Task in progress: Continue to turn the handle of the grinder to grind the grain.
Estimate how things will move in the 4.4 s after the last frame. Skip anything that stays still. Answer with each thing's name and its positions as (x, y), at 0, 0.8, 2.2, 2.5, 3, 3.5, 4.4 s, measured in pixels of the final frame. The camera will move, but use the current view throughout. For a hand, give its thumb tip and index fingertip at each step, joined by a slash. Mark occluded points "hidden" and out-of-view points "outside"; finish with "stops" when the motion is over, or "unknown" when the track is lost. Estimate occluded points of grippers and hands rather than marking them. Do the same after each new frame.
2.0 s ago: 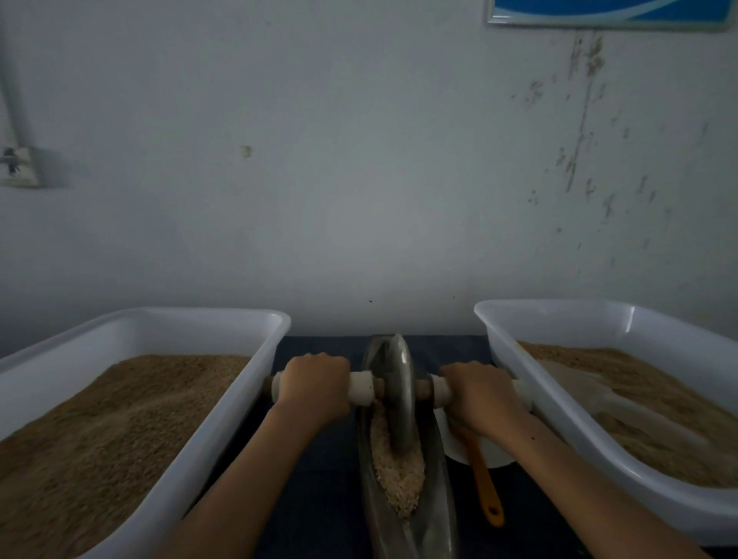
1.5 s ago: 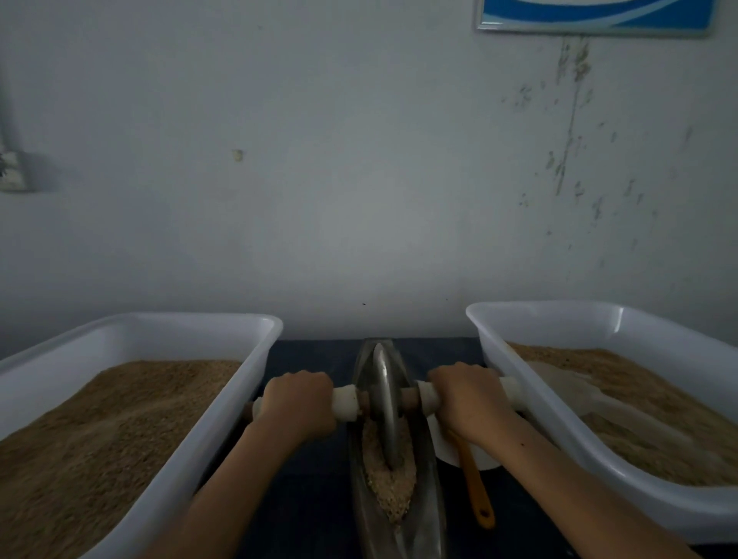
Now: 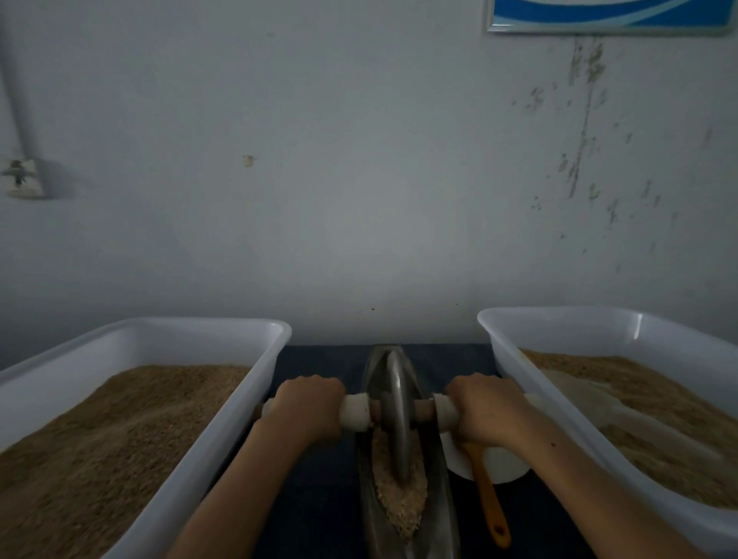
left hand: (334, 426)/(334, 400) (335, 415)/(333, 393) (341, 428)/(338, 405) (347, 401)/(347, 382) (339, 444)/(340, 414) (345, 404)/(345, 389) (351, 398)/(349, 382)
right hand: (455, 418)/(451, 411) (451, 413)/(447, 402) (454, 433)/(455, 425) (442, 397)/(439, 396) (454, 428)/(450, 419) (443, 397)/(439, 392) (441, 398)/(438, 392)

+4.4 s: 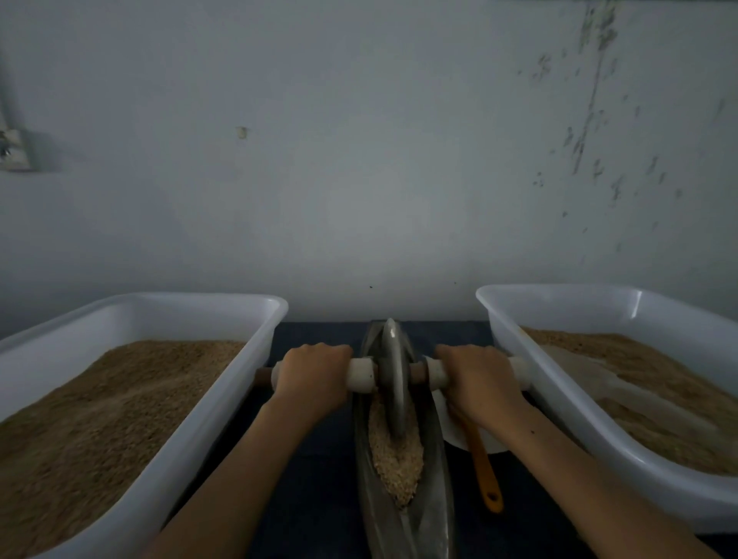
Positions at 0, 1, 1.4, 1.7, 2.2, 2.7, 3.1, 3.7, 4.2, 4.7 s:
metal grinding wheel with axle handles: (394, 375) (392, 376) (395, 390) (395, 375) (396, 392) (395, 372) (393, 392) (392, 373) (396, 388) (395, 376)
left hand: (348, 372)/(347, 356) (346, 380)/(346, 363) (342, 407)/(338, 385) (344, 375)/(343, 360) (342, 410)/(342, 386) (345, 367)/(346, 352) (341, 415)/(338, 390) (348, 372)/(345, 358) (349, 401)/(350, 377) (356, 368)/(352, 355)
right hand: (438, 372)/(435, 366) (440, 370)/(437, 366) (449, 405)/(455, 395) (441, 372)/(440, 372) (452, 410)/(453, 398) (439, 367)/(438, 366) (451, 407)/(453, 398) (437, 367)/(433, 363) (448, 406)/(445, 391) (434, 376)/(430, 366)

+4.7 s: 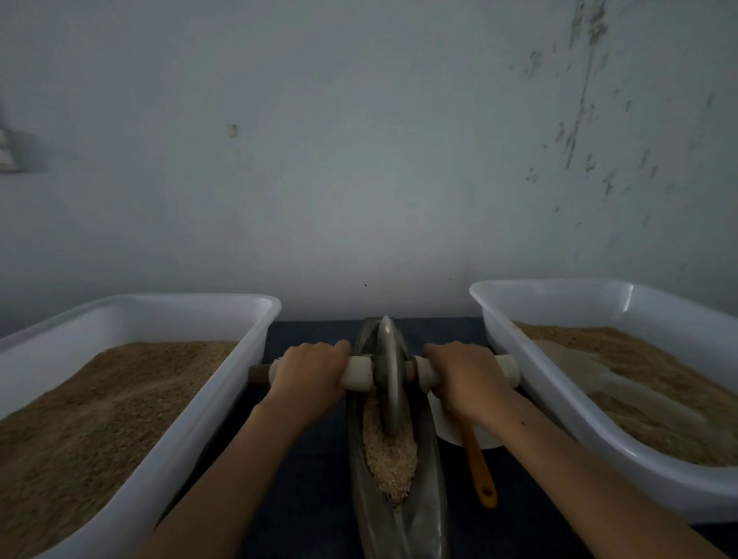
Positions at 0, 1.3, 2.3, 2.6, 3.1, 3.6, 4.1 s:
metal grinding wheel with axle handles: (389, 373) (392, 381) (392, 384) (392, 393) (389, 373) (392, 391) (388, 372)
left hand: (350, 366)/(345, 353) (327, 394)/(333, 370) (334, 392)/(339, 370) (332, 413)/(336, 389) (338, 375)/(343, 359) (334, 407)/(338, 383) (338, 373)/(343, 358)
right hand: (428, 373)/(424, 363) (441, 395)/(431, 379) (446, 401)/(434, 387) (453, 416)/(443, 404) (437, 378)/(426, 365) (450, 414)/(444, 408) (437, 377)/(426, 364)

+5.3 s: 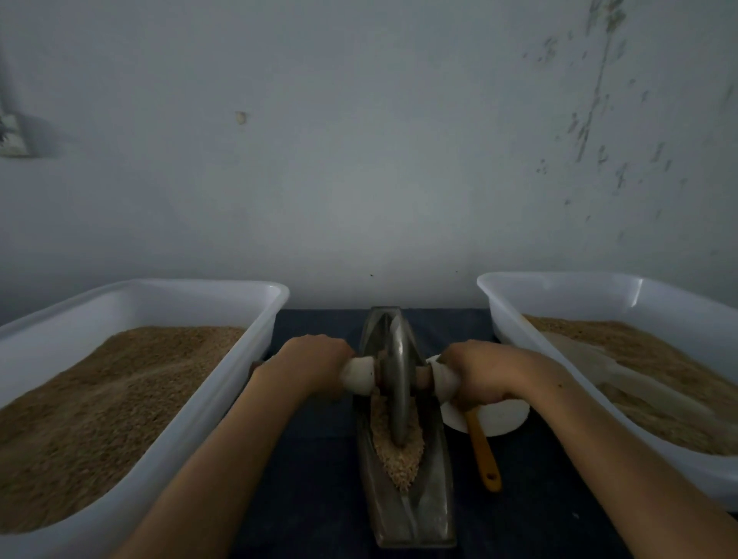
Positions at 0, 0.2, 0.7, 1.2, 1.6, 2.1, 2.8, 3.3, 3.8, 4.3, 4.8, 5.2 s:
metal grinding wheel with axle handles: (399, 377) (396, 375) (393, 356) (397, 372) (393, 356) (394, 370) (393, 373) (396, 359) (396, 374) (392, 357) (392, 376) (392, 355)
left hand: (339, 388)/(346, 362) (340, 385)/(345, 359) (344, 356)/(344, 335) (340, 383)/(345, 357) (341, 359)/(344, 339) (344, 380)/(349, 356) (342, 388)/(346, 364) (349, 355)/(352, 337) (348, 385)/(355, 360) (352, 357)/(349, 340) (344, 399)/(350, 374) (349, 354)/(349, 335)
right hand: (456, 401)/(447, 387) (452, 392)/(444, 377) (440, 356)/(431, 343) (451, 384)/(442, 371) (439, 354)/(431, 344) (448, 384)/(440, 371) (451, 394)/(443, 378) (440, 363)/(437, 360) (454, 400)/(449, 384) (438, 357)/(431, 343) (449, 393)/(442, 377) (438, 357)/(430, 343)

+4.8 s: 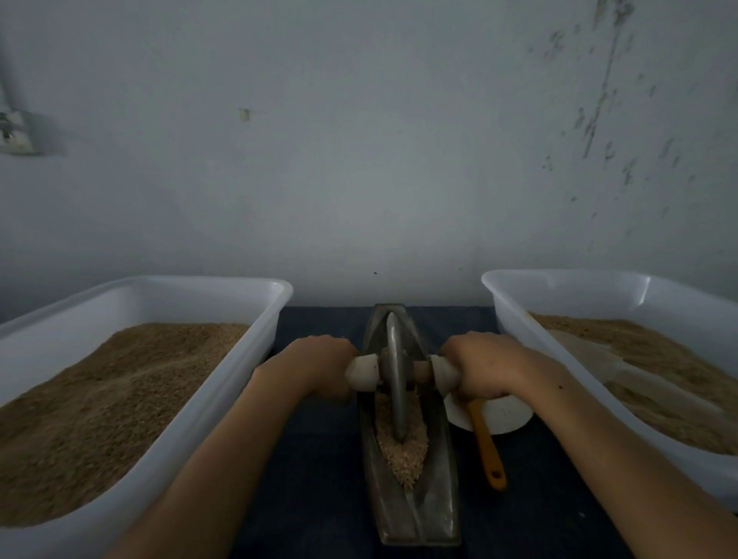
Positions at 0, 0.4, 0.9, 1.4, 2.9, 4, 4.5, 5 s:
metal grinding wheel with axle handles: (395, 373) (395, 352) (397, 371) (398, 356) (398, 355) (397, 354) (396, 363) (400, 361)
left hand: (348, 396)/(353, 370) (353, 351)/(353, 332) (348, 391)/(352, 362) (352, 357)/(352, 340) (351, 357)/(349, 342) (357, 352)/(354, 336) (352, 376)/(352, 355) (357, 359)/(356, 341)
right hand: (453, 391)/(446, 374) (442, 354)/(434, 340) (456, 389)/(449, 375) (446, 361)/(438, 351) (445, 354)/(438, 348) (446, 357)/(439, 350) (450, 368)/(439, 360) (448, 372)/(442, 363)

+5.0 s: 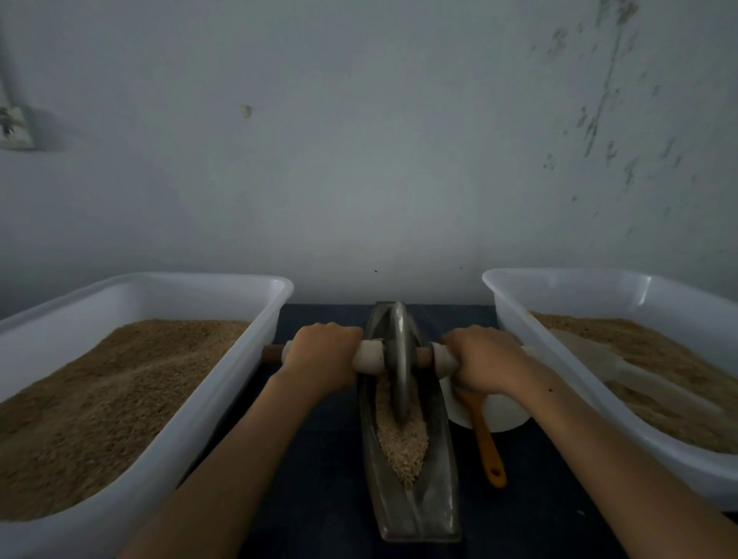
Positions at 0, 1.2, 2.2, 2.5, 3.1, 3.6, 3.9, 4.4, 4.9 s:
metal grinding wheel with axle handles: (400, 358) (399, 370) (400, 362) (402, 353) (405, 367) (402, 358) (404, 356) (407, 375) (400, 353)
left hand: (358, 356)/(356, 339) (352, 388)/(353, 364) (360, 365)/(360, 347) (361, 348)/(361, 326) (350, 379)/(358, 348) (340, 366)/(340, 346) (345, 359)/(344, 338) (338, 386)/(350, 356) (344, 357)/(346, 335)
right hand: (448, 370)/(442, 361) (455, 388)/(454, 376) (449, 372)/(440, 362) (445, 357)/(436, 350) (457, 393)/(446, 374) (450, 367)/(442, 360) (450, 366)/(442, 359) (462, 404)/(445, 384) (451, 363)/(448, 350)

